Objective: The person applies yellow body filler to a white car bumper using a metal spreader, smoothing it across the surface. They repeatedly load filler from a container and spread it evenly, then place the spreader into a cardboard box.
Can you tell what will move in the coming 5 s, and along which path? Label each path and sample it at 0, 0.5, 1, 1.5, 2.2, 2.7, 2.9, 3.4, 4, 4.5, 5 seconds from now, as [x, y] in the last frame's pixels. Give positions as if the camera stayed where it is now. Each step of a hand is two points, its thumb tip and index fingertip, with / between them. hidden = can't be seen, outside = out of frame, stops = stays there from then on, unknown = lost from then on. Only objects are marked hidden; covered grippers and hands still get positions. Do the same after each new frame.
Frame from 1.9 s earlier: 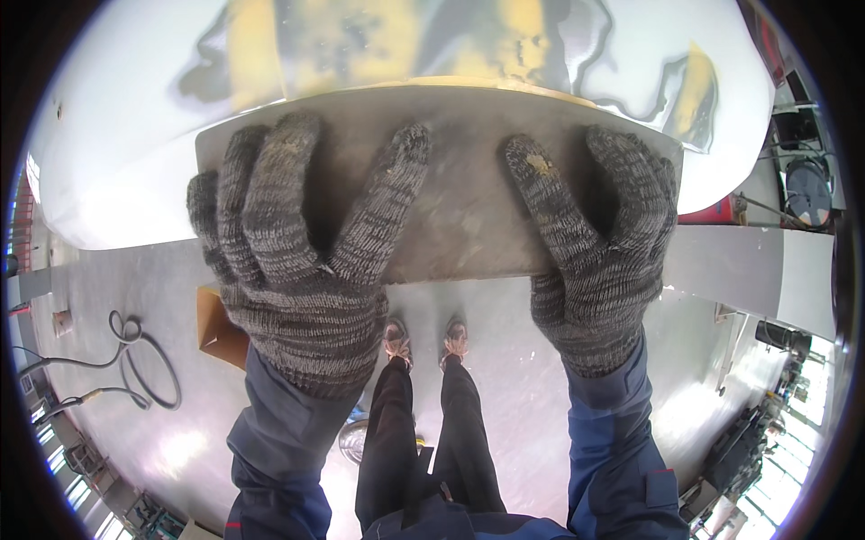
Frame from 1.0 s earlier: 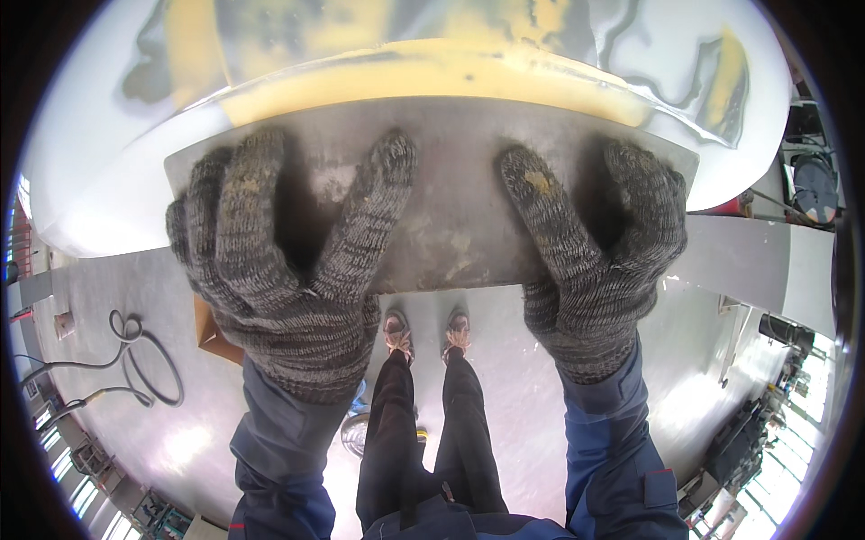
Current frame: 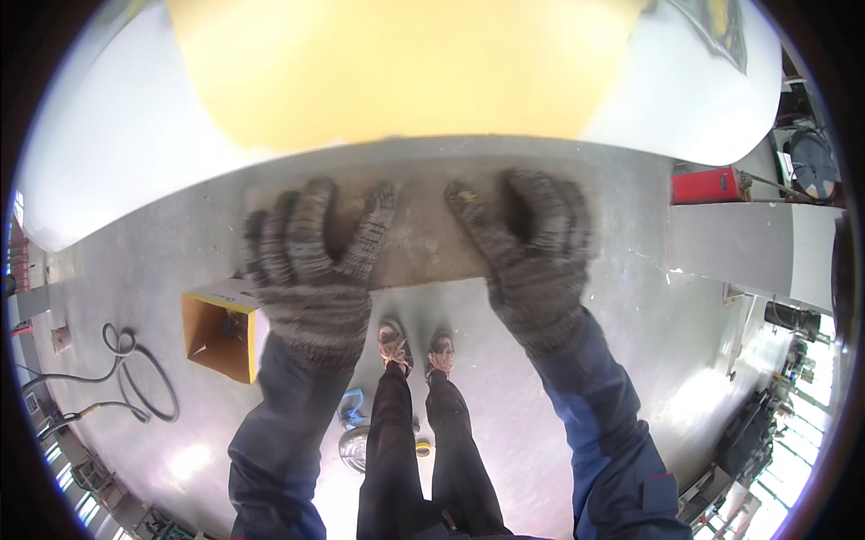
wide rectangular metal spreader: [422, 227] [473, 218] [456, 87] [458, 73] [462, 124] [435, 219] [431, 268] [443, 99] [448, 70] [432, 176] [438, 268]
left hand: [341, 249]/[365, 208] [324, 235]/[391, 164] [260, 112]/[338, 21] [277, 105]/[329, 3] [296, 134]/[331, 64] [340, 212]/[372, 178] [378, 285]/[404, 241] [272, 134]/[334, 43] [267, 116]/[325, 4] [316, 176]/[353, 130] [340, 279]/[376, 234]
right hand: [483, 224]/[468, 195] [598, 241]/[579, 169] [571, 163]/[568, 41] [595, 141]/[598, 29] [562, 174]/[582, 86] [511, 233]/[531, 180] [488, 276]/[497, 216] [563, 163]/[598, 55] [570, 132]/[621, 29] [547, 185]/[550, 131] [501, 276]/[516, 220]

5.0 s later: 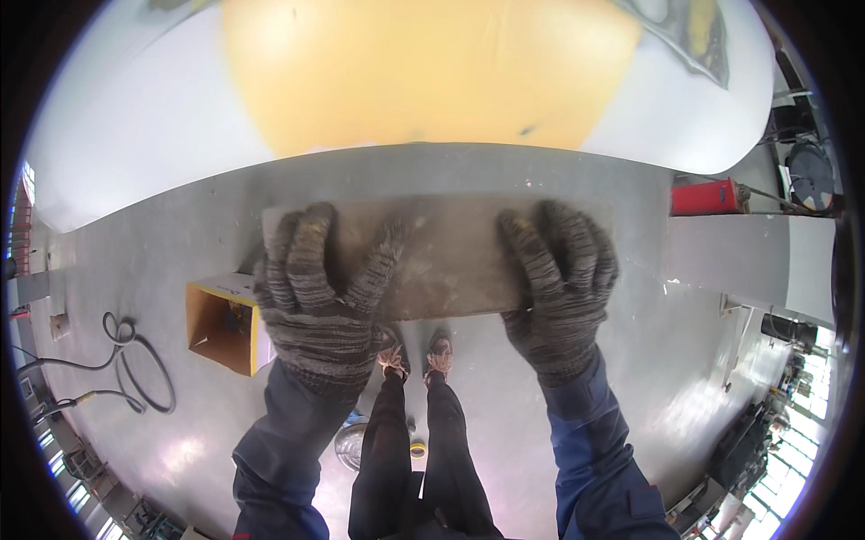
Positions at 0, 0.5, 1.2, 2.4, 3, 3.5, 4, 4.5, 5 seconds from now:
wide rectangular metal spreader: [441, 256] [470, 100] [463, 80] [429, 306] [424, 370] [422, 366] [421, 367] [411, 377] [400, 419]
left hand: [348, 265]/[385, 223] [277, 124]/[362, 38] [282, 105]/[348, 13] [376, 325]/[387, 294] [381, 391]/[390, 361] [387, 384]/[395, 353] [387, 387]/[395, 356] [361, 401]/[369, 373] [319, 435]/[340, 404]
right hand: [499, 267]/[514, 214] [573, 157]/[606, 62] [573, 134]/[598, 44] [465, 336]/[459, 286] [448, 388]/[444, 354] [453, 381]/[448, 347] [454, 377]/[445, 346] [433, 387]/[422, 361] [433, 448]/[425, 406]

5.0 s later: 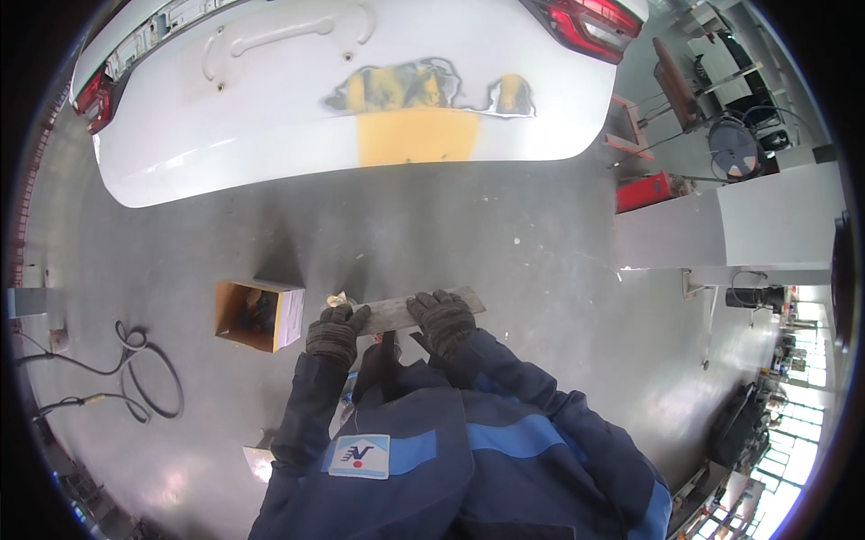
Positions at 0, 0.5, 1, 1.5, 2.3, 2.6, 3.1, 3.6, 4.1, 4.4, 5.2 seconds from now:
wide rectangular metal spreader: [399, 313] [483, 318] [541, 325] [464, 413] outside [431, 535] [434, 421] [433, 297] [407, 206] [425, 183] [443, 209]
left hand: [348, 334]/[363, 311] [459, 350]/[459, 325] [527, 357]/[521, 335] [492, 432]/[485, 425] outside/[448, 537] [470, 530]/[455, 524] [436, 477]/[429, 467] [398, 372]/[398, 343] [376, 250]/[384, 210] [403, 226]/[413, 178] [418, 239]/[424, 195]
right hand: [419, 329]/[413, 301] [515, 314]/[502, 300] [560, 321]/[547, 312] [597, 358]/[583, 359] [618, 534]/outside [627, 519]/[622, 522] [556, 459]/[550, 444] [514, 340]/[508, 304] [472, 241]/[460, 199] [464, 221]/[466, 177] [466, 236]/[464, 192]

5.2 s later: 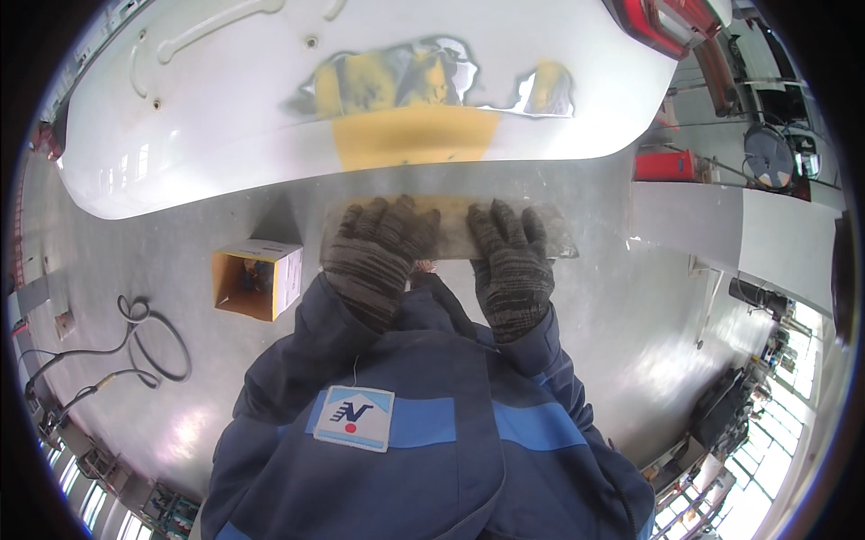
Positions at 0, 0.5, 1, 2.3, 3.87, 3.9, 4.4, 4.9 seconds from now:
wide rectangular metal spreader: [450, 228] [428, 109] [415, 89] [419, 121] [405, 103] [406, 106] [409, 118] [395, 74]
left hand: [419, 263]/[427, 211] [346, 133]/[379, 88] [343, 116]/[366, 74] [353, 139]/[380, 104] [349, 124]/[364, 77] [352, 127]/[366, 80] [345, 137]/[368, 94] [328, 101]/[352, 52]
right hand: [476, 260]/[477, 208] [463, 149]/[458, 85] [457, 119]/[448, 70] [452, 149]/[448, 110] [456, 132]/[435, 83] [456, 136]/[435, 87] [457, 143]/[442, 98] [461, 97]/[433, 51]

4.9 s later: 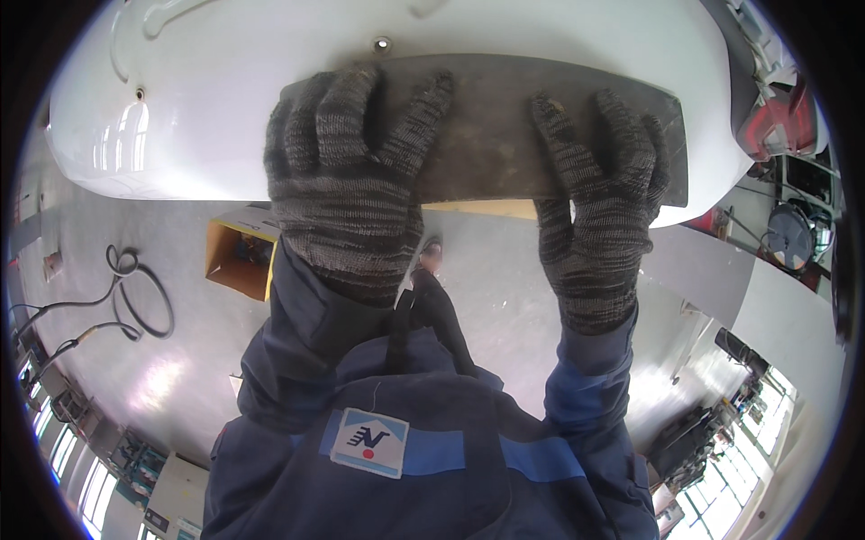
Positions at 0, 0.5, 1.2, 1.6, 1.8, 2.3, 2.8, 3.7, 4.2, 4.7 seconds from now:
wide rectangular metal spreader: [487, 131] [486, 140] [481, 187] [474, 209] [479, 251] [476, 259] [476, 271] [501, 305] [378, 319] [282, 422]
left hand: [386, 145]/[436, 83] [390, 141]/[428, 89] [420, 195]/[444, 143] [411, 215]/[442, 169] [420, 267]/[441, 217] [414, 274]/[435, 226] [428, 293]/[440, 243] [448, 334]/[468, 284] [358, 356]/[356, 339] [327, 438]/[316, 423]
right hand: [553, 178]/[544, 114] [536, 193]/[531, 126] [515, 228]/[522, 176] [508, 251]/[516, 201] [514, 285]/[525, 239] [496, 303]/[513, 244] [500, 304]/[511, 259] [508, 332]/[525, 298] [485, 372]/[497, 346] [383, 411]/[369, 391]

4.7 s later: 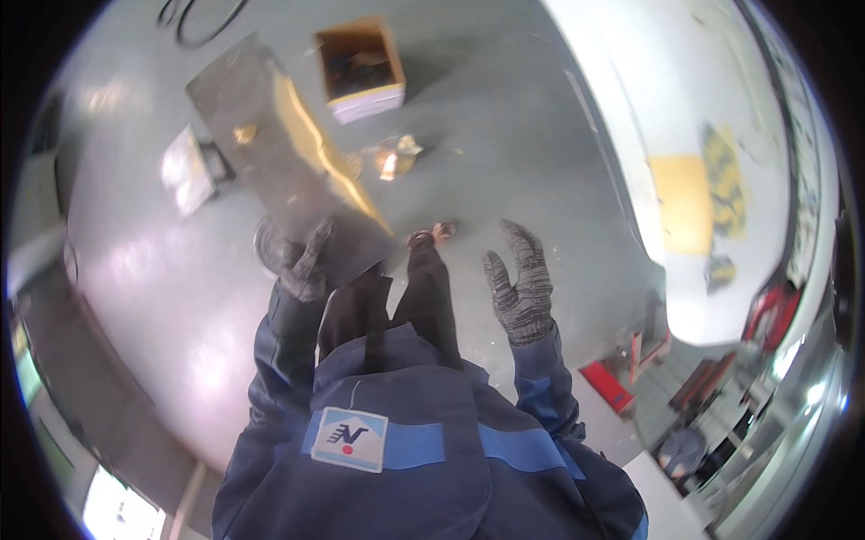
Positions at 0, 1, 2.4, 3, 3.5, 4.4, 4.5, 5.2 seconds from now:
wide rectangular metal spreader: [291, 162] [292, 184] [313, 146] [314, 141] [327, 137] [351, 148] [350, 148] [355, 153]
putty knife with wooden handle: [392, 146] [392, 146] [369, 186] [366, 182] [368, 183] [403, 165] [399, 174] [413, 172]
left hand: [315, 234]/[312, 210] [295, 200]/[291, 193] [301, 149]/[299, 142] [324, 155]/[312, 144] [341, 159]/[338, 149] [351, 158]/[345, 146] [350, 155]/[343, 143] [357, 165]/[353, 152]
right hand: [485, 257]/[505, 224] [382, 148]/[375, 160] [370, 187]/[370, 188] [366, 178]/[365, 184] [370, 180]/[367, 185] [401, 170]/[398, 177] [393, 181]/[392, 187] [406, 160]/[400, 166]

